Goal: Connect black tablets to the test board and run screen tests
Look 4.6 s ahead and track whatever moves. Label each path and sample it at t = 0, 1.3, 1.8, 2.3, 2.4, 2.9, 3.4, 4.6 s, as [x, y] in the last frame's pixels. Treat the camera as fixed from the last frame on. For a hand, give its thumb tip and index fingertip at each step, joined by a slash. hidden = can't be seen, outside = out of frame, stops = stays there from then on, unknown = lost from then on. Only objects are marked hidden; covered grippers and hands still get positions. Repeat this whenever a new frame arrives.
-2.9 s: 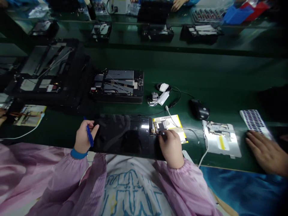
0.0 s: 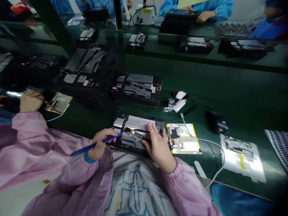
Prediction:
blue pen-like tool: [95, 145] [131, 138] [131, 147] [100, 128] [94, 124] [109, 120] [109, 122] [108, 123]
black tablet: [137, 134] [142, 133] [139, 131] [135, 123] [137, 109] [153, 56] [136, 54] [136, 54]
black tablet: [136, 86] [136, 86] [136, 86] [136, 86] [136, 86] [136, 86] [132, 89] [132, 138]
left hand: [101, 139]/[115, 137] [146, 139]/[141, 139] [142, 146]/[138, 145] unknown
right hand: [144, 139]/[146, 124] [157, 139]/[156, 139] [153, 145]/[149, 141] [160, 134]/[168, 117] [172, 122]/[179, 107] [174, 59]/[177, 56] [150, 76]/[154, 77] [143, 144]/[146, 132]

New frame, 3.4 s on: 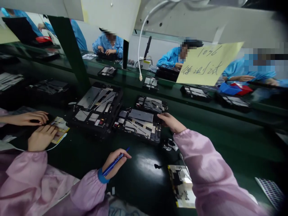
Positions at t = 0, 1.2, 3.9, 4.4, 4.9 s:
blue pen-like tool: [115, 163] [112, 161] [96, 185] [109, 176] [188, 193]
black tablet: [138, 124] [134, 181] [144, 173] [134, 173] [151, 187]
left hand: [127, 156]/[129, 157] [120, 153]/[117, 153] [115, 173]/[107, 170] [117, 168]/[111, 170] [192, 189]/[188, 185]
right hand: [156, 116]/[159, 116] [149, 193]/[153, 177] [185, 191]/[175, 188] [195, 188]/[188, 179] [201, 190]/[194, 182]

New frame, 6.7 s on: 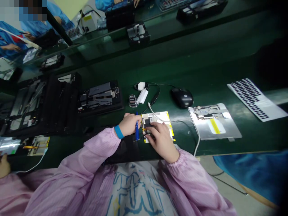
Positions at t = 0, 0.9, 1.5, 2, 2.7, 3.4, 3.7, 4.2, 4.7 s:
blue pen-like tool: [137, 128] [139, 130] [139, 129] [143, 141] [138, 139] stops
left hand: [140, 124]/[138, 126] [139, 127]/[139, 127] [142, 124]/[138, 124] [148, 137]/[144, 138] [139, 134]/[138, 137] stops
right hand: [147, 134]/[146, 129] [143, 138]/[144, 128] [142, 138]/[142, 128] [156, 136]/[152, 135] [152, 136]/[147, 132] stops

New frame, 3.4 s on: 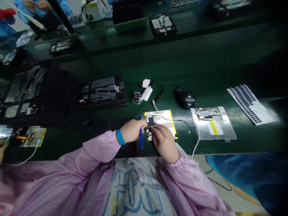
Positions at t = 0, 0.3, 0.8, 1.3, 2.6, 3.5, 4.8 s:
blue pen-like tool: [141, 134] [142, 135] [143, 135] [142, 135] [81, 138] [76, 135] [72, 138]
black tablet: [110, 130] [110, 130] [110, 130] [110, 130] [111, 141] [104, 147] [101, 151]
left hand: [142, 130]/[142, 131] [142, 131]/[142, 132] [142, 131]/[143, 132] [142, 131]/[143, 133] [87, 133]/[80, 135] [84, 129]/[79, 131] [71, 129]/[81, 131]
right hand: [154, 133]/[149, 128] [153, 133]/[149, 128] [153, 133]/[148, 127] [153, 134]/[149, 129] [149, 126]/[151, 119] [118, 147]/[120, 135] [83, 130]/[85, 129]

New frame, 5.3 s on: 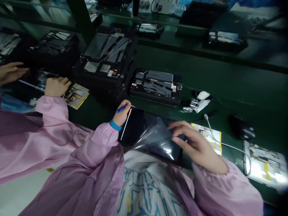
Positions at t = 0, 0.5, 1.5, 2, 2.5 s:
clear protective film: [154, 136] [180, 172] [157, 156] [199, 129] [197, 118]
left hand: [131, 100]/[130, 107] [133, 101]/[129, 108] [135, 107]/[128, 106] stops
right hand: [174, 138]/[173, 140] [219, 161]/[218, 161] [178, 172]/[165, 147] [269, 89]/[229, 97] [248, 89]/[214, 89]

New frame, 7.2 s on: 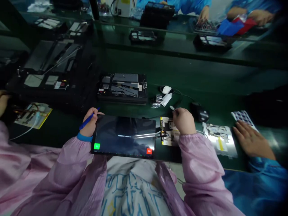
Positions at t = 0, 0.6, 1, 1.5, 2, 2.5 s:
blue pen-like tool: [88, 120] [95, 114] [96, 114] [98, 116] [94, 116] [92, 120]
white USB cable: [199, 132] [208, 134] [210, 134] [208, 134] [203, 136] [196, 138]
left hand: [96, 114]/[96, 115] [103, 113]/[98, 111] [104, 113]/[98, 111] [106, 115]/[100, 112] [99, 115]/[99, 113] [97, 117]/[97, 115]
right hand: [174, 111]/[173, 113] [165, 137]/[163, 143] [163, 137]/[162, 143] [161, 137]/[159, 142] [160, 138]/[159, 142] [159, 144]/[157, 140]

